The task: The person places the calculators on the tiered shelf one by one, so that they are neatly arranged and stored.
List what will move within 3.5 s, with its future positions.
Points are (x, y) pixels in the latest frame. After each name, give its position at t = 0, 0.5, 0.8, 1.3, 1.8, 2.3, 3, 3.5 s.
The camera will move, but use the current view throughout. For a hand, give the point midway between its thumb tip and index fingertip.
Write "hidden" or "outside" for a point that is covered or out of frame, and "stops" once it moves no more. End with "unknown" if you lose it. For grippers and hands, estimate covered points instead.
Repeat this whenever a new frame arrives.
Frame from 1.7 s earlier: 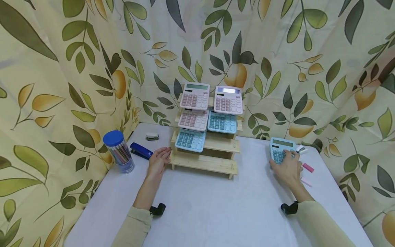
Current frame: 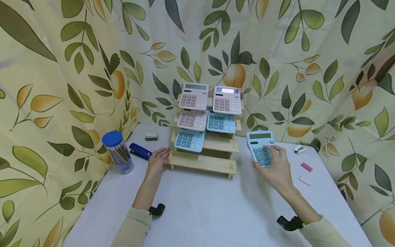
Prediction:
light blue calculator: (262, 148) (252, 151) (245, 152) (236, 151) (228, 151) (224, 148) (219, 143) (219, 143)
right hand: (267, 154) (257, 158) (251, 159) (241, 159) (233, 158) (227, 155) (218, 146) (223, 147)

